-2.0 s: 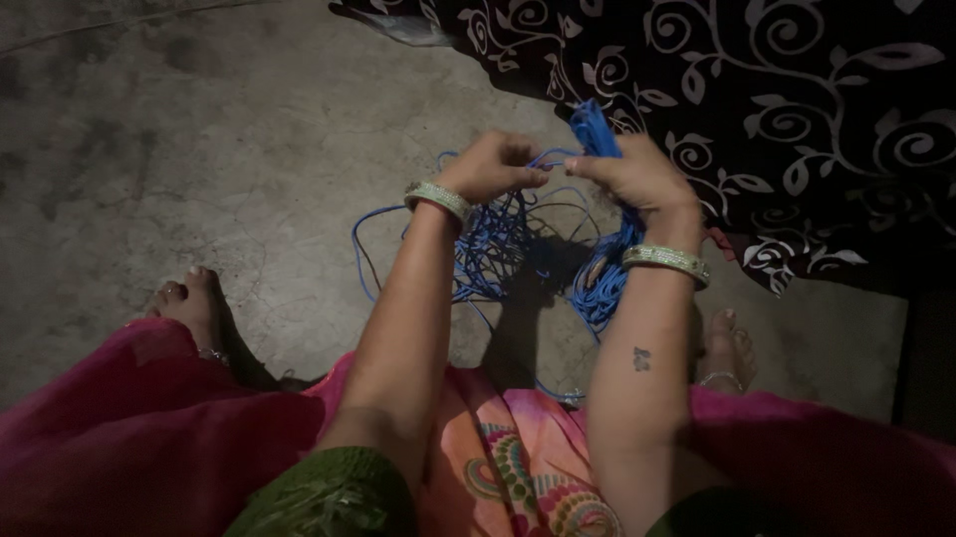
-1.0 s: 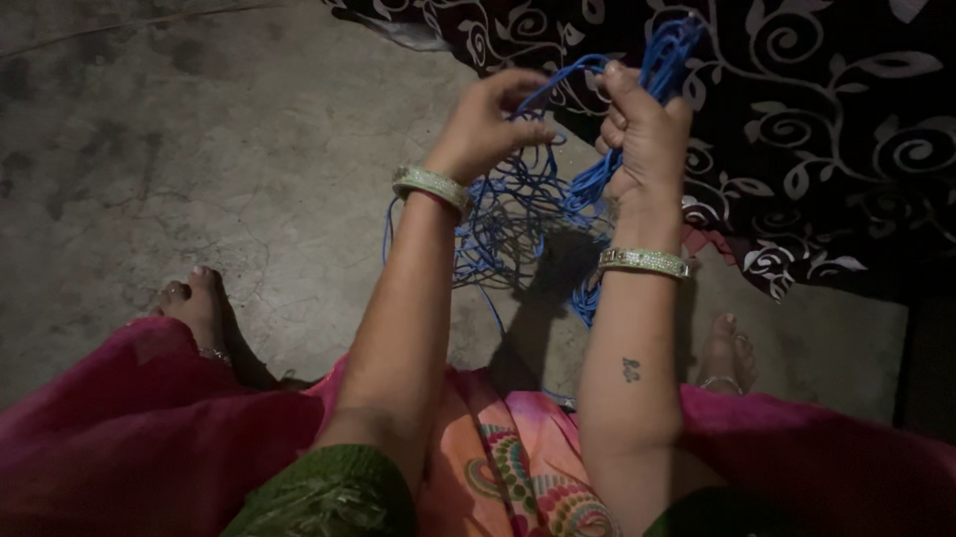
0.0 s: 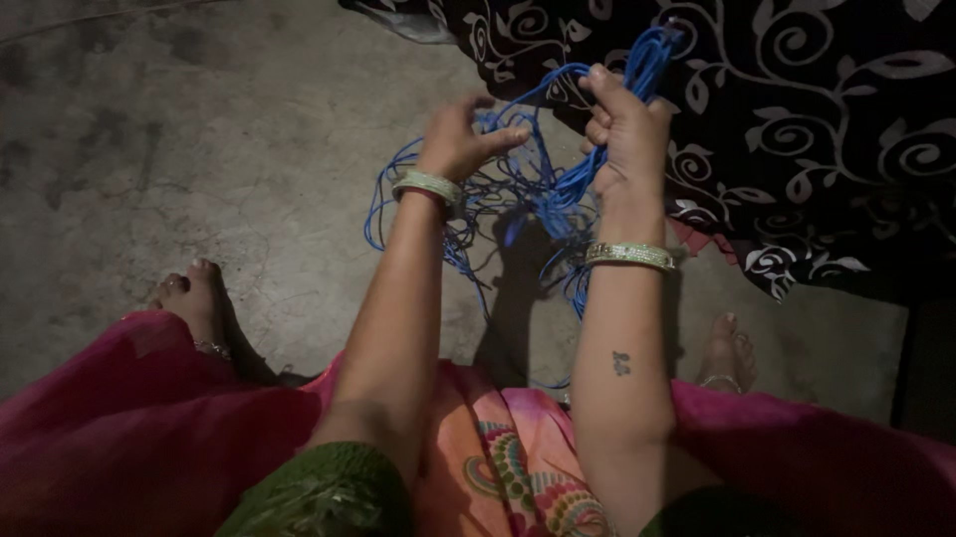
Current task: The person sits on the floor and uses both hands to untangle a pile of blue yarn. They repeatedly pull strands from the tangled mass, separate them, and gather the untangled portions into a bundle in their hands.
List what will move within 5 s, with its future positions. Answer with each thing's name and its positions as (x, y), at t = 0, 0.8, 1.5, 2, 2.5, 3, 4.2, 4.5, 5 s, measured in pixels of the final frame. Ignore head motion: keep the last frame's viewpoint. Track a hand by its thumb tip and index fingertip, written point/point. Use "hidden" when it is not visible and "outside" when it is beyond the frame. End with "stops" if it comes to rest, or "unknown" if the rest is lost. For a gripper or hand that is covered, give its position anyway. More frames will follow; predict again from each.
coiled blue yarn bundle: (623, 116) (660, 119) (672, 123) (656, 120) (640, 118) (650, 122) (665, 117) (691, 114) (724, 109)
tangled blue yarn: (485, 191) (485, 186) (470, 171) (493, 185) (463, 174) (454, 177) (472, 178) (477, 179) (495, 193)
left hand: (526, 139)/(489, 102) (509, 110)/(508, 101) (435, 107)/(439, 96) (495, 113)/(489, 117) (532, 150)/(518, 183) (491, 157)/(473, 143) (484, 166)/(469, 174) (491, 122)/(489, 145) (535, 148)/(536, 133)
right hand: (595, 67)/(589, 87) (630, 77)/(628, 93) (667, 68)/(654, 89) (634, 72)/(627, 91) (621, 64)/(613, 84) (628, 70)/(617, 88) (643, 67)/(636, 87) (673, 59)/(662, 83) (724, 51)/(705, 77)

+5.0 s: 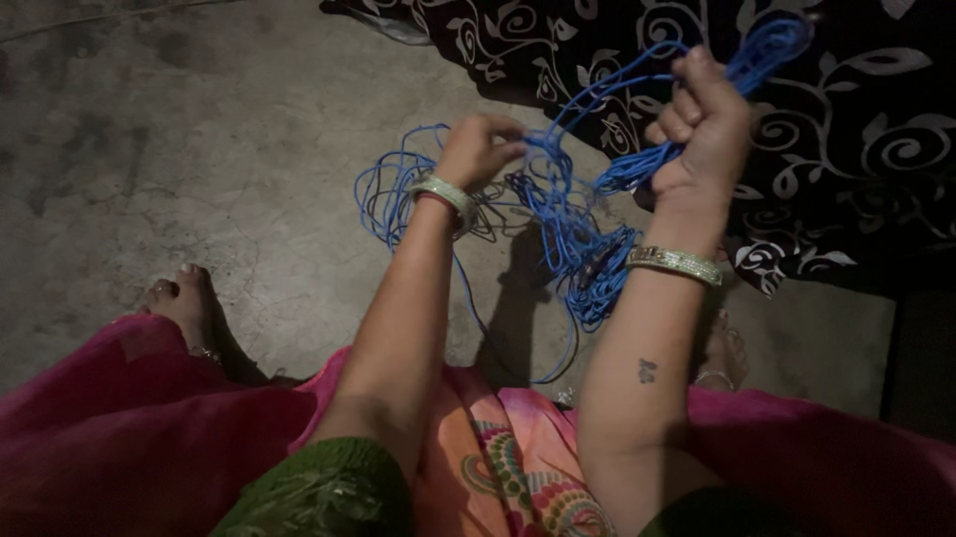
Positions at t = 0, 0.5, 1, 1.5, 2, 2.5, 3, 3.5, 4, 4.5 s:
coiled blue yarn bundle: (707, 109) (727, 116) (718, 112) (669, 111) (626, 116) (612, 134) (597, 135) (588, 134) (592, 133) (553, 144)
tangled blue yarn: (485, 194) (456, 169) (458, 171) (472, 192) (448, 204) (437, 202) (436, 202) (444, 206) stops
left hand: (525, 150)/(526, 135) (428, 130)/(419, 122) (413, 143)/(405, 137) (536, 88)/(531, 59) (548, 76)/(559, 68) (572, 105)/(573, 76) (550, 69)/(558, 68) (566, 69)/(578, 65) (583, 67)/(599, 64) (592, 84)/(555, 69)
right hand: (705, 53)/(688, 79) (744, 52)/(720, 79) (733, 51)/(712, 77) (647, 57)/(639, 80) (583, 88)/(592, 96) (579, 105)/(586, 123) (568, 104)/(564, 119) (548, 113)/(561, 132) (560, 101)/(565, 132) (515, 153)/(533, 124)

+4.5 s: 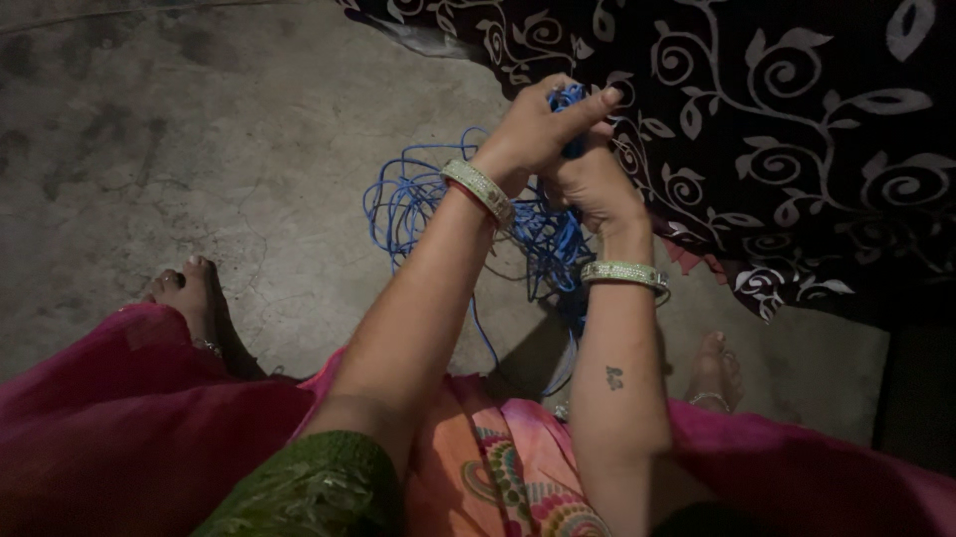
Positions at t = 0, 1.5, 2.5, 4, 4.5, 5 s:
coiled blue yarn bundle: (571, 157) (609, 152) (651, 152) (636, 182) (615, 179) (627, 167)
tangled blue yarn: (463, 216) (472, 211) (475, 206) (494, 208) (477, 213) (462, 202)
left hand: (613, 101)/(577, 84) (576, 103)/(583, 87) (535, 146)/(544, 150) (457, 65)/(454, 64) (539, 143)/(549, 108) (581, 189)/(540, 183)
right hand: (533, 163)/(552, 136) (600, 107)/(587, 123) (661, 96)/(632, 125) (606, 145)/(592, 154) (590, 136)/(576, 147) (630, 119)/(612, 125)

